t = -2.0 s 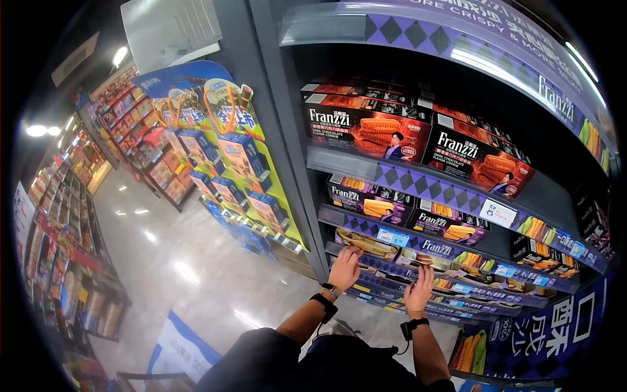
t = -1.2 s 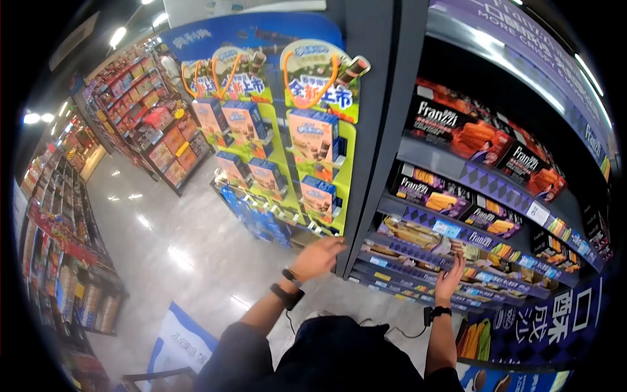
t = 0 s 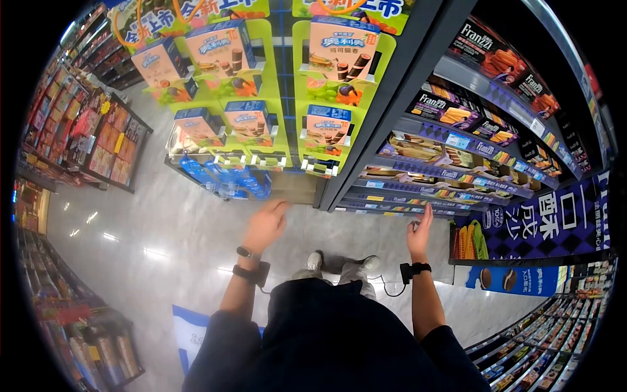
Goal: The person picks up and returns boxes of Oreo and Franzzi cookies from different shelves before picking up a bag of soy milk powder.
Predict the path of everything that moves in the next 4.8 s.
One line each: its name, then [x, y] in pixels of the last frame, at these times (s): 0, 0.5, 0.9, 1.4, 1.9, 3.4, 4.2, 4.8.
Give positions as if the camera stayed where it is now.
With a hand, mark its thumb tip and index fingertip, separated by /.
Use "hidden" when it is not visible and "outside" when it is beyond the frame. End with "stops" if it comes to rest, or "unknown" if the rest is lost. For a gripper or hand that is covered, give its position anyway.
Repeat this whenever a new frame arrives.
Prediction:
left hand: [283, 214]/[289, 203] [285, 206]/[291, 195] [275, 209]/[281, 197] [273, 207]/[278, 195] [271, 202]/[274, 192] [203, 149]/[200, 128] [224, 323]/[215, 316] [176, 317]/[170, 309]
right hand: [413, 222]/[428, 200] [394, 246]/[397, 235] [394, 248]/[397, 244] [420, 181]/[420, 171] [477, 115]/[480, 94] outside outside outside

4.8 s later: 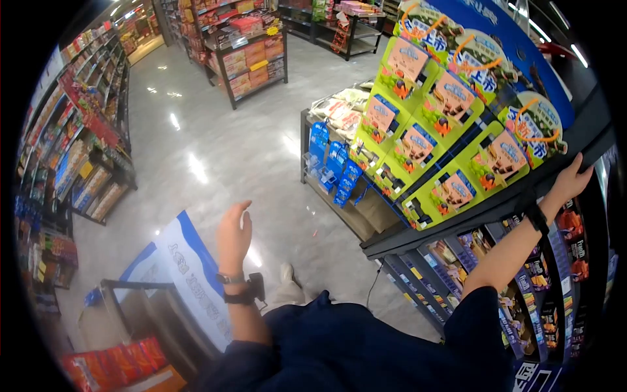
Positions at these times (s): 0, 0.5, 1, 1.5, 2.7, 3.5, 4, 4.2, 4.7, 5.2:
soy milk powder bag with red lettering: hidden [330, 108] [330, 108] [330, 108] [336, 104] [327, 109] [319, 116] [320, 115] [323, 114] [325, 113]
left hand: [246, 212]/[248, 201] [222, 151]/[226, 144] [251, 117]/[256, 111] [265, 92]/[268, 90] [334, 100]/[340, 98] [315, 102]/[328, 108] [312, 105]/[322, 110] [311, 105]/[324, 112] [313, 105]/[330, 109] [327, 103]/[333, 114]
right hand: [579, 148]/[588, 155] [584, 161]/[591, 166] [586, 169]/[590, 171] [588, 183]/[595, 192] [329, 156]/[333, 157] [315, 107]/[327, 114] [326, 118]/[331, 124] [329, 115]/[333, 119] [332, 116]/[335, 121] [315, 107]/[325, 117]

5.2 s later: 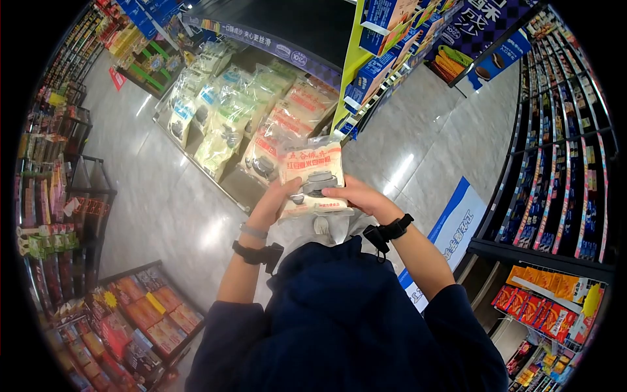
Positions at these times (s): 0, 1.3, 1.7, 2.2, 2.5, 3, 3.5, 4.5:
soy milk powder bag with red lettering: [312, 176] [317, 167] [320, 174] [266, 171] [249, 175] [255, 174] [256, 176] [260, 183]
left hand: [298, 175]/[302, 166] [304, 204]/[302, 182] [305, 206]/[303, 184] [253, 172]/[253, 164] [228, 153]/[235, 158] [243, 150]/[239, 153] [240, 153]/[238, 156] [208, 162]/[207, 150]
right hand: [322, 191]/[316, 176] [329, 182]/[325, 167] [329, 171]/[325, 159] [327, 173]/[319, 159] [356, 169]/[346, 161] [373, 163]/[364, 158] [360, 152]/[351, 149] [365, 151]/[351, 142]

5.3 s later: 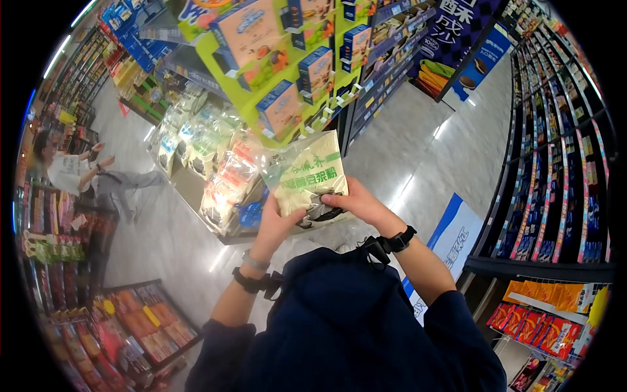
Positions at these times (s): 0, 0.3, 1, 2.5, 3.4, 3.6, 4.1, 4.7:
soy milk powder bag with green lettering: [307, 179] [330, 188] [348, 195] [344, 221] [361, 231] [370, 256] [329, 227] [214, 192]
left hand: [304, 206]/[289, 179] [324, 211]/[315, 191] [340, 217]/[332, 197] [326, 247]/[324, 225] [342, 262]/[333, 232] [334, 257]/[327, 230] [310, 245]/[304, 220] [207, 205]/[204, 188]
right hand: [322, 197]/[316, 180] [348, 193]/[340, 184] [365, 205]/[355, 194] [362, 222]/[352, 204] [381, 250]/[375, 223] [387, 250]/[374, 224] [349, 232]/[345, 206] [260, 210]/[252, 182]

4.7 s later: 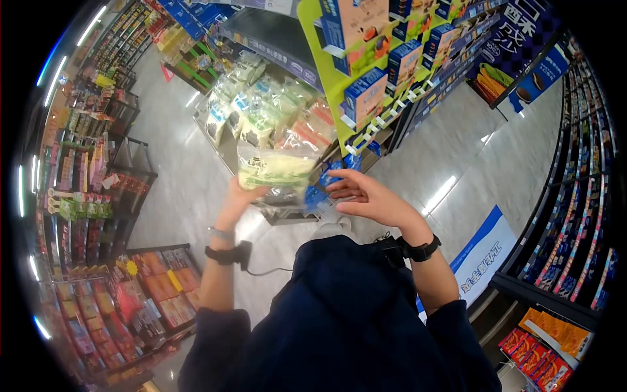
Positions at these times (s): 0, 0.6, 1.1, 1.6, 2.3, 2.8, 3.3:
soy milk powder bag with green lettering: [276, 174] [242, 153] [250, 152] [242, 156] stops
left hand: [266, 187]/[264, 168] [227, 143]/[228, 144] [239, 147]/[237, 145] [246, 153]/[243, 152] [290, 178]/[287, 173] [318, 179]/[316, 175] [337, 197]/[335, 195]
right hand: [336, 207]/[328, 173] [352, 188]/[349, 161] [341, 165]/[339, 155] [323, 162]/[319, 155] [341, 169]/[329, 160] [380, 184]/[368, 171] [400, 210]/[388, 196]

